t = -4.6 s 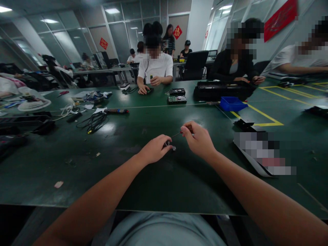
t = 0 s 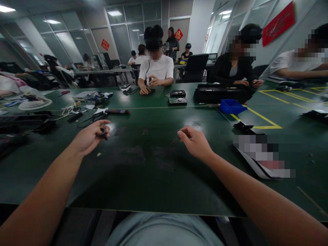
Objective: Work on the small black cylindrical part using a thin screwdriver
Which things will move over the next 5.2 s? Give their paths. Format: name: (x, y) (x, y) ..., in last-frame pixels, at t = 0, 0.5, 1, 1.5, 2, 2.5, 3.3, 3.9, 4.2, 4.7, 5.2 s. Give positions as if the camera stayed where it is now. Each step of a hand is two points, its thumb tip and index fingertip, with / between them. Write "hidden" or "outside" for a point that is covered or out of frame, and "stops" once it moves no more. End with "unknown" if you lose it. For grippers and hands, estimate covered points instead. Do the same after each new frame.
black cylindrical part with silver rim: (104, 132) (163, 141) stops
left hand: (104, 133)/(110, 124) (161, 148)/(168, 136) (163, 145)/(168, 138) (165, 144)/(168, 135) stops
right hand: (179, 132)/(179, 136) (178, 135)/(176, 133) (180, 133)/(179, 134) (181, 132)/(179, 131) (182, 129)/(183, 132) (181, 134)/(180, 133) (184, 131)/(179, 131) (187, 123)/(184, 130) (188, 124)/(185, 128) (186, 127)/(184, 127) (179, 131)/(182, 135)

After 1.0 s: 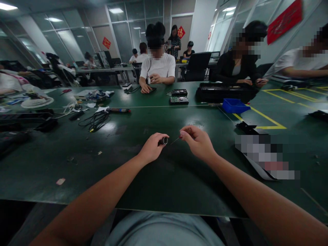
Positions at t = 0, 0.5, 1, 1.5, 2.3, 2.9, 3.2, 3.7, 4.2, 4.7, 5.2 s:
thin screwdriver: (180, 137) (180, 133) (181, 132) (181, 134) (182, 136) (183, 133) (184, 131) (182, 132) (181, 134) stops
right hand: (181, 132)/(180, 134) (182, 131)/(180, 130) (183, 128)/(184, 132) (182, 133)/(181, 133) (185, 130)/(180, 131) (188, 123)/(185, 130) (189, 123)/(186, 127) (187, 126)/(185, 126) (180, 130)/(183, 135) (183, 129)/(179, 134) (182, 131)/(179, 133)

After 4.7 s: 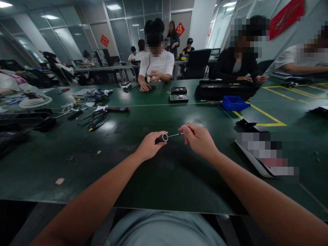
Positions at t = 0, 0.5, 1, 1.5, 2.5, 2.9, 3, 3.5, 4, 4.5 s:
left hand: (165, 143)/(168, 133) (165, 143)/(168, 133) (165, 143)/(169, 134) (166, 142)/(170, 132) (167, 144)/(170, 135) (166, 143)/(169, 136) (165, 142)/(167, 134) (166, 137)/(163, 132) (169, 145)/(169, 140) (163, 138)/(164, 139)
right hand: (182, 127)/(179, 133) (182, 129)/(178, 131) (183, 129)/(179, 128) (186, 122)/(184, 127) (184, 128)/(183, 130) stops

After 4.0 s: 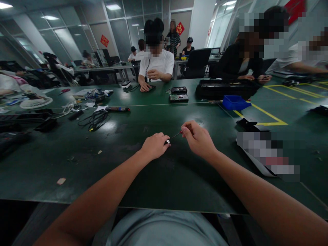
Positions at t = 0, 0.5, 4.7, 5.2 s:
black cylindrical part with silver rim: (164, 142) (157, 137) (45, 147) (129, 137)
left hand: (169, 144)/(169, 140) (164, 138)/(164, 138) (54, 140)/(57, 137) (129, 140)/(136, 133)

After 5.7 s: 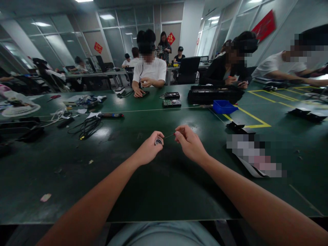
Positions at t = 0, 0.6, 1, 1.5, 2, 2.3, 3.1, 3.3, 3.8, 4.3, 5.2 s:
thin screwdriver: (175, 133) (175, 137) (173, 136) (172, 137) (171, 139) (172, 139) (171, 141) (171, 139) (171, 139) (171, 137) (175, 136)
right hand: (177, 133)/(176, 132) (178, 132)/(177, 134) (176, 133)/(175, 132) (174, 136)/(174, 135) (175, 135)/(171, 135) (175, 135)/(171, 135) (171, 137)/(168, 133) (172, 137)/(170, 131) (173, 136)/(171, 132) (175, 133)/(173, 134) (181, 128)/(178, 133)

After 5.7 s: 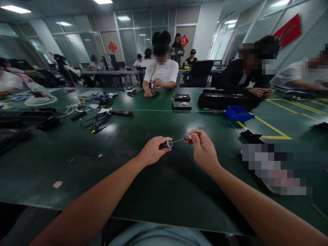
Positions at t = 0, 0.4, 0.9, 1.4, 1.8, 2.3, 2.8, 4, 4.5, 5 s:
small round metal insert: (170, 143) (169, 144) (169, 144) (169, 143) (170, 145) (170, 144) (169, 144) (169, 143) (169, 145) (171, 151)
right hand: (192, 133)/(188, 135) (185, 138)/(187, 142) (188, 136)/(184, 135) (189, 136)/(187, 133) (193, 130)/(190, 136) (193, 132)/(188, 137) (188, 138)/(184, 138) (191, 132)/(187, 135) (193, 130)/(190, 135) (197, 130)/(193, 134)

